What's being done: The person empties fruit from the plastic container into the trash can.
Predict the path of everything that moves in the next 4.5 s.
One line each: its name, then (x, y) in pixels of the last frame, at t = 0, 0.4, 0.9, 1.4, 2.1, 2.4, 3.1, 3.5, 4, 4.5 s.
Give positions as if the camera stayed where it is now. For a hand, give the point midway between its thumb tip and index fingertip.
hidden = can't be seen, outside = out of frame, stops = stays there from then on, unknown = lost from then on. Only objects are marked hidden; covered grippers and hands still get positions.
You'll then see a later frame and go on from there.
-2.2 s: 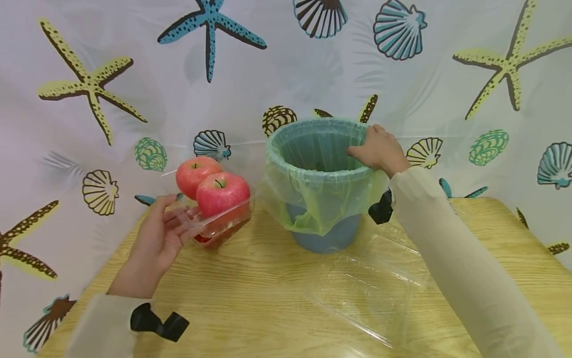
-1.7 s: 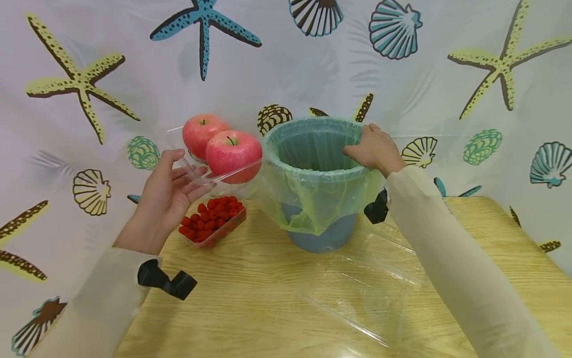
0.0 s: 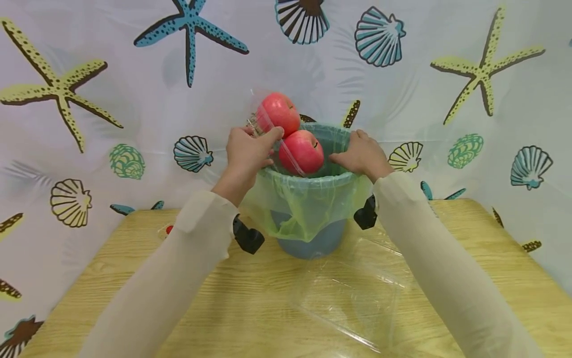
red apple: (301, 153) (298, 157) (301, 160) (305, 164) hidden hidden hidden hidden hidden hidden
red apple: (278, 114) (277, 115) (285, 115) (300, 123) (304, 169) stops
clear plastic container: (282, 141) (279, 138) (282, 134) (292, 136) (296, 140) (290, 137) (279, 139) (273, 131) (279, 139) (276, 143)
left hand: (255, 135) (259, 136) (266, 137) (275, 142) (277, 143) (270, 140) (252, 133) (242, 129) (234, 133) (230, 137)

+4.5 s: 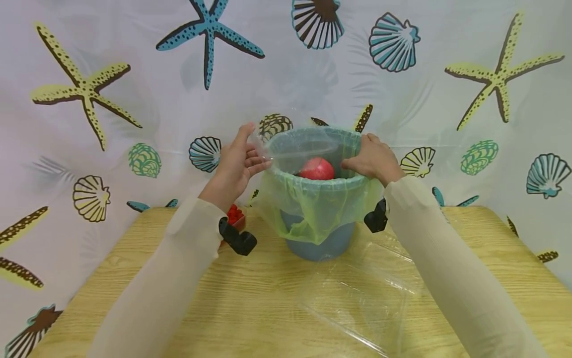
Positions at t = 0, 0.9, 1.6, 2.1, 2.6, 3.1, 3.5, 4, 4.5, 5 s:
clear plastic container: (289, 145) (246, 155) (221, 194) (229, 233) (237, 256) (245, 281) (250, 287) (257, 289) stops
left hand: (244, 138) (205, 150) (193, 188) (198, 223) (212, 243) (223, 261) (228, 266) (228, 268) (227, 269) (212, 261)

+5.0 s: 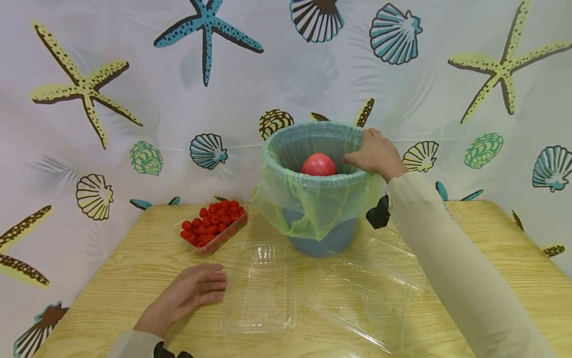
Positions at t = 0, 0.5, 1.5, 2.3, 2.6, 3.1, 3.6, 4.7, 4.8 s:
clear plastic container: (213, 229) (213, 229) (213, 229) (213, 229) (215, 228) (215, 229) (216, 233) (216, 241) (217, 241)
bunch of red strawberries: (213, 223) (213, 223) (213, 223) (213, 223) (215, 221) (215, 222) (216, 227) (216, 235) (217, 235)
left hand: (214, 258) (193, 242) (184, 234) (183, 229) (186, 228) (189, 233) (189, 240) (183, 243) (184, 243)

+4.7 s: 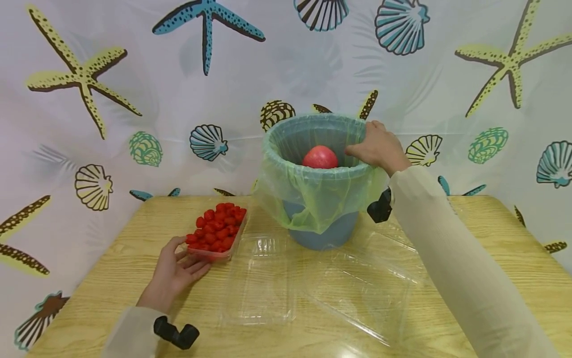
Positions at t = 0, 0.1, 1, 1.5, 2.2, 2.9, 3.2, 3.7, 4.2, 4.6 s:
clear plastic container: (260, 278) (260, 278) (265, 292) (270, 293) stops
clear plastic container: (216, 234) (217, 234) (222, 240) (226, 240) (220, 230) (216, 204) (207, 184) (214, 155) (246, 133) (273, 132)
bunch of red strawberries: (216, 228) (217, 228) (223, 235) (226, 236) (220, 227) (216, 200) (207, 181) (214, 151) (246, 128) (272, 127)
left hand: (183, 236) (184, 235) (200, 235) (202, 239) (199, 234) (192, 204) (185, 185) (191, 156) (217, 134) (242, 128)

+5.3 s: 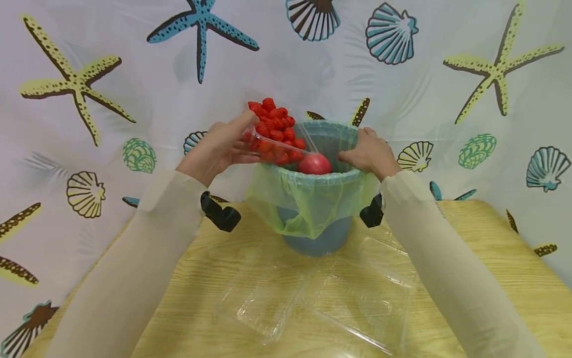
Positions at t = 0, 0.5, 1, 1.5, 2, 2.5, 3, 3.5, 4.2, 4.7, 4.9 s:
clear plastic container: (277, 136) (284, 139) (287, 140) (291, 140) (295, 138) (299, 130) (305, 125) (309, 121) (304, 126) (297, 134) (293, 141)
bunch of red strawberries: (274, 132) (282, 134) (288, 137) (295, 143) (308, 152) (299, 157) (306, 156) (341, 173) stops
left hand: (246, 128) (256, 131) (262, 133) (268, 137) (273, 140) (276, 140) (279, 139) (282, 136) (276, 135) (263, 138) (260, 133)

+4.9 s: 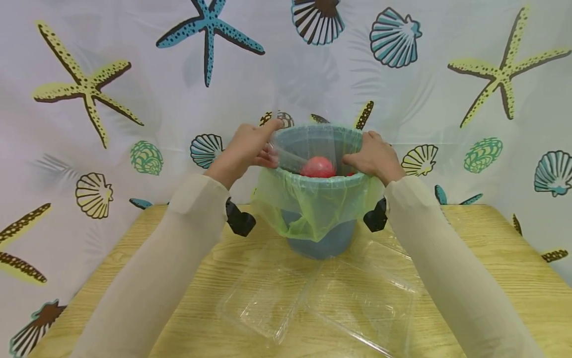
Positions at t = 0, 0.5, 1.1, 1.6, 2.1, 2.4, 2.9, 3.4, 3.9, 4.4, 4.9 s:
clear plastic container: (298, 143) (294, 141) (275, 143) (240, 144) (206, 175) (207, 205) (225, 238) (227, 243) stops
left hand: (265, 135) (259, 139) (238, 143) (201, 147) (184, 183) (185, 204) (201, 234) (202, 242) (197, 239) (196, 240) (190, 223)

